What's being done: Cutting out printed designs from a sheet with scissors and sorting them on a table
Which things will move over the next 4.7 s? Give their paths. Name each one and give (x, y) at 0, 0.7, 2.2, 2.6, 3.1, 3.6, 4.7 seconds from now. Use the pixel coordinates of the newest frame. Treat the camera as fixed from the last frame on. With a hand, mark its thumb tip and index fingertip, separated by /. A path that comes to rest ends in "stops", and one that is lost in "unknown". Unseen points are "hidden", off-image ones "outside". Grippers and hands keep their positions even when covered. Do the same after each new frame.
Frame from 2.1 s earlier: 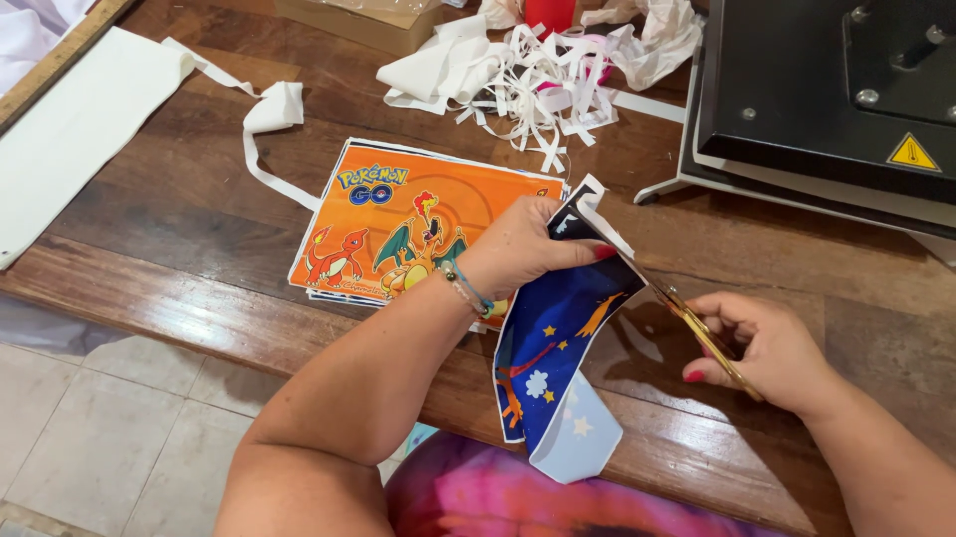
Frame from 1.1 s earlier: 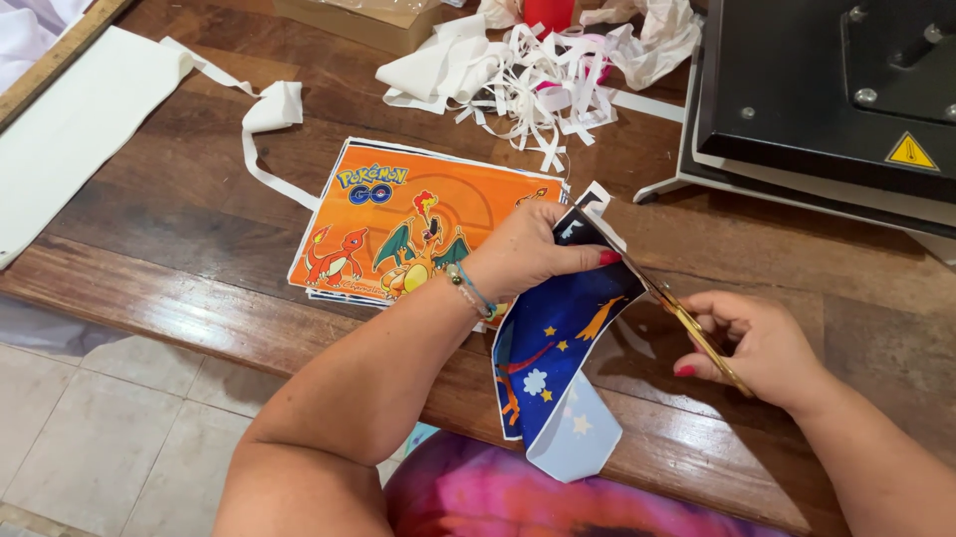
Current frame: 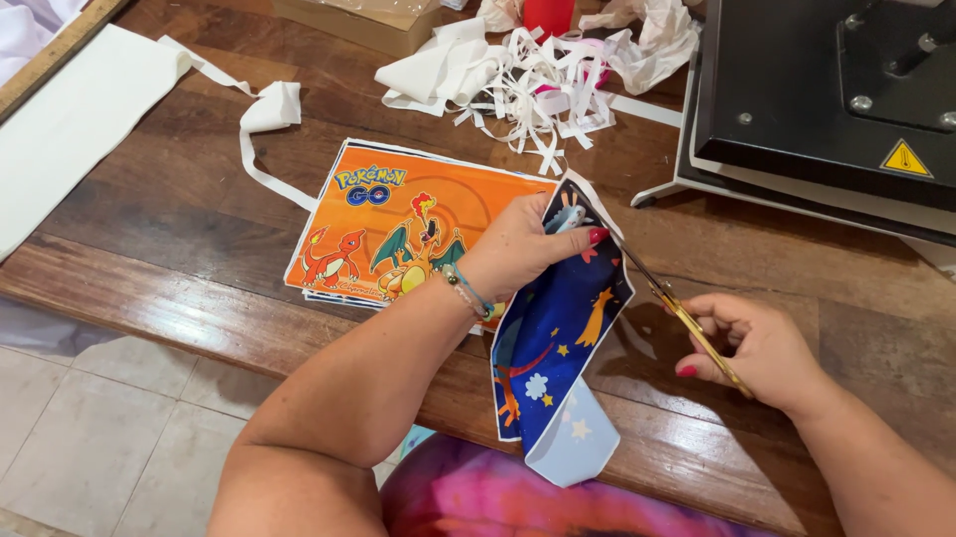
blue Little Prince fabric print: (559, 328) (560, 334) (557, 340) (559, 345) stops
thin white fabric trimming: (595, 206) (599, 210) (606, 227) (610, 229) (611, 232) (614, 239) (609, 240)
left hand: (602, 236)/(583, 243) (610, 248)/(600, 252) (602, 234)/(595, 262) (602, 234)/(563, 260) (608, 241)/(564, 260) (608, 251)/(568, 272) (610, 255)/(564, 275)

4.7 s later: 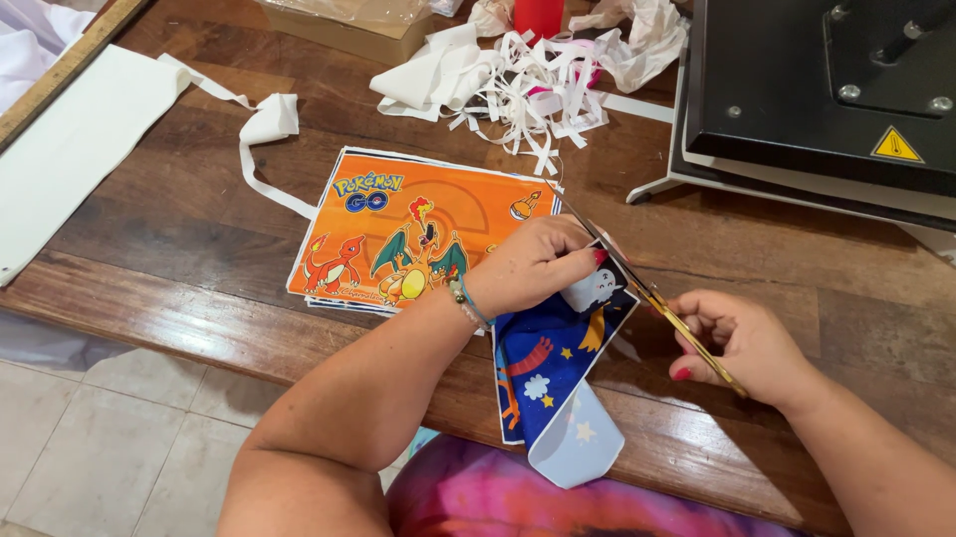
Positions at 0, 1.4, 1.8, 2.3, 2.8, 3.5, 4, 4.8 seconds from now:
gold-handled scissors: (662, 304) (796, 292) (813, 295) (832, 309) (714, 229) stops
blue Little Prince fabric print: (557, 349) (587, 378) (616, 403) (535, 291) (420, 296) (269, 238) (181, 138) (202, 112)
thin white fabric trimming: (602, 239) (573, 81) hidden hidden hidden hidden hidden hidden
left hand: (603, 253)/(558, 274) (579, 84)/(586, 74) (661, 351)/(662, 297) (433, 187)/(436, 173) (374, 189)/(357, 165) (266, 136)/(261, 132) (202, 113)/(204, 114) (218, 130)/(214, 131)
right hand: (670, 375)/(663, 322) (825, 361)/(835, 307) (847, 363)/(854, 295) (813, 325)/(855, 302) (742, 337)/(750, 322) (385, 245)/(399, 180) (318, 168)/(337, 149) (383, 136)/(385, 119)

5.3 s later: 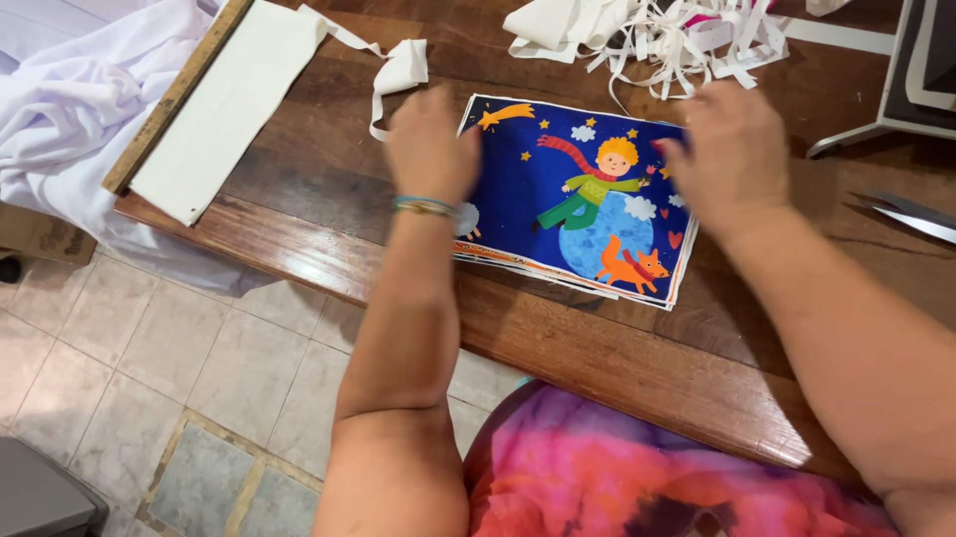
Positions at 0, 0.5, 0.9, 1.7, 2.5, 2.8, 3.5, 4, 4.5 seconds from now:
blue Little Prince fabric print: (571, 194) (571, 194) (571, 194) (571, 194) (571, 194) (566, 196) (559, 226) (545, 235) (543, 231)
stack of fabric prints with Frozen design: (571, 203) (571, 203) (571, 203) (571, 203) (571, 203) (565, 200) (557, 233) (542, 243) (539, 238)
long white fabric strip with folded wad: (400, 69) (400, 69) (400, 69) (395, 46) outside stops
left hand: (476, 132)/(459, 104) (548, 145)/(518, 103) (483, 125)/(436, 107) (472, 106)/(450, 66) (506, 99)/(491, 92) (528, 167)/(496, 124) (540, 188)/(528, 158) (546, 184)/(538, 156) (554, 182)/(565, 153)
right hand: (660, 147)/(670, 119) (583, 180)/(619, 123) (611, 150)/(659, 98) (624, 99)/(621, 78) (657, 122)/(664, 69) (632, 210)/(665, 144) unknown

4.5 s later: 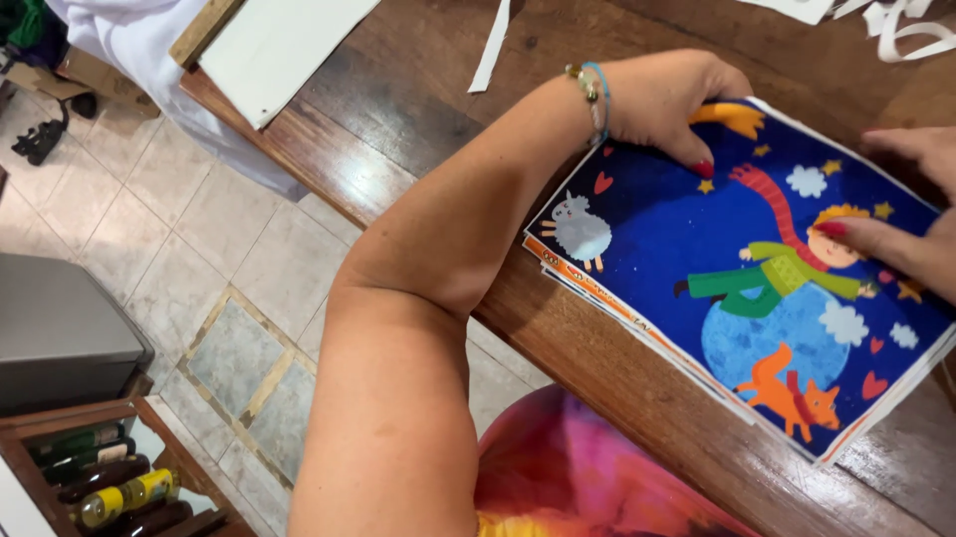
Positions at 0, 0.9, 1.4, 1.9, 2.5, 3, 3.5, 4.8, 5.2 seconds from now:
blue Little Prince fabric print: (747, 268) (849, 302) (901, 274) stops
stack of fabric prints with Frozen design: (744, 280) (851, 307) (925, 285) stops
left hand: (705, 168)/(735, 136) (747, 229)/(777, 196) (705, 180)/(763, 113) (746, 347)/(833, 286) (698, 285)/(736, 182) (621, 300)/(671, 209) (627, 258)/(681, 239) (616, 299)/(665, 277) (670, 515)/outside
right hand: (840, 217)/(880, 133) (953, 294)/outside outside (888, 274)/(931, 218) (770, 328)/(880, 270) (917, 383)/outside (679, 329)/(703, 247) (762, 451)/(666, 408) outside

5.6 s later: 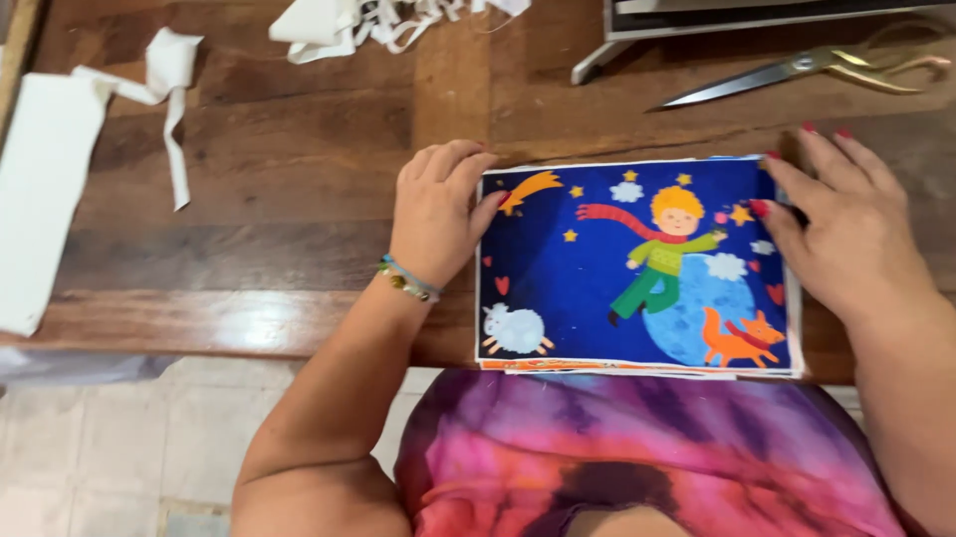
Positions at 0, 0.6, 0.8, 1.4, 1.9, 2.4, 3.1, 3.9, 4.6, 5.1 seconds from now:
blue Little Prince fabric print: (633, 264) (628, 269) (634, 268) (644, 261) (704, 229) (479, 248) (445, 248) (488, 265) stops
orange Pokémon GO fabric print: hidden hidden hidden hidden hidden (725, 225) (725, 225) (725, 225) (725, 225) (757, 270)
long white fabric strip with folded wad: (172, 63) (172, 63) (172, 63) (172, 63) (172, 63) (172, 63) (172, 63) (269, 49) (303, 59) (303, 59)
left hand: (503, 197)/(496, 165) (502, 203)/(492, 203) (516, 201)/(501, 176) (571, 205)/(590, 139) (591, 175)/(594, 154) (390, 170)/(365, 142) (316, 171)/(318, 137) (220, 120)/(218, 88) (579, 259)/(576, 206) (664, 198)/(667, 174)
right hand: (768, 202)/(771, 160) (769, 204)/(765, 177) (767, 206)/(764, 195) (772, 230)/(779, 169) (826, 217)/(853, 137) (602, 249)/(572, 167) (563, 242)/(545, 166) outside (832, 196)/(830, 179) (857, 204)/(883, 176)

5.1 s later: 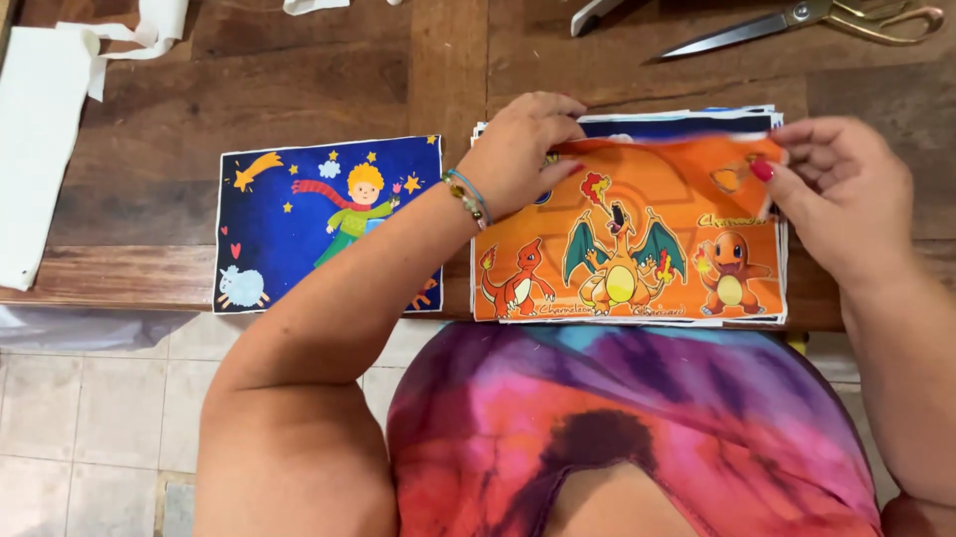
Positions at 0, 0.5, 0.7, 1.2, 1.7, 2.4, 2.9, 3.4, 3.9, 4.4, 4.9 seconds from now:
orange Pokémon GO fabric print: (630, 231) (636, 216) (635, 217) (586, 209) (534, 320) (483, 349) (489, 329) (492, 320) (502, 342) (498, 341) (465, 288)
left hand: (581, 165)/(582, 140) (519, 166)/(507, 102) (521, 236)/(517, 173) (472, 221)/(467, 146) (388, 256)/(375, 184) (351, 304)/(316, 232) (343, 277)/(313, 227) (332, 261)/(304, 219) (337, 261)/(304, 221) (332, 261)/(301, 225) (324, 259)/(290, 230)
right hand: (757, 165)/(781, 136) (768, 167)/(785, 127) (763, 194)/(777, 160) (734, 195)/(727, 128) (684, 268)/(667, 170) (633, 337)/(599, 235) (628, 320)/(610, 216) (623, 327)/(605, 226) (649, 398)/(609, 362) (648, 393)/(623, 373) (616, 374)/(593, 311)

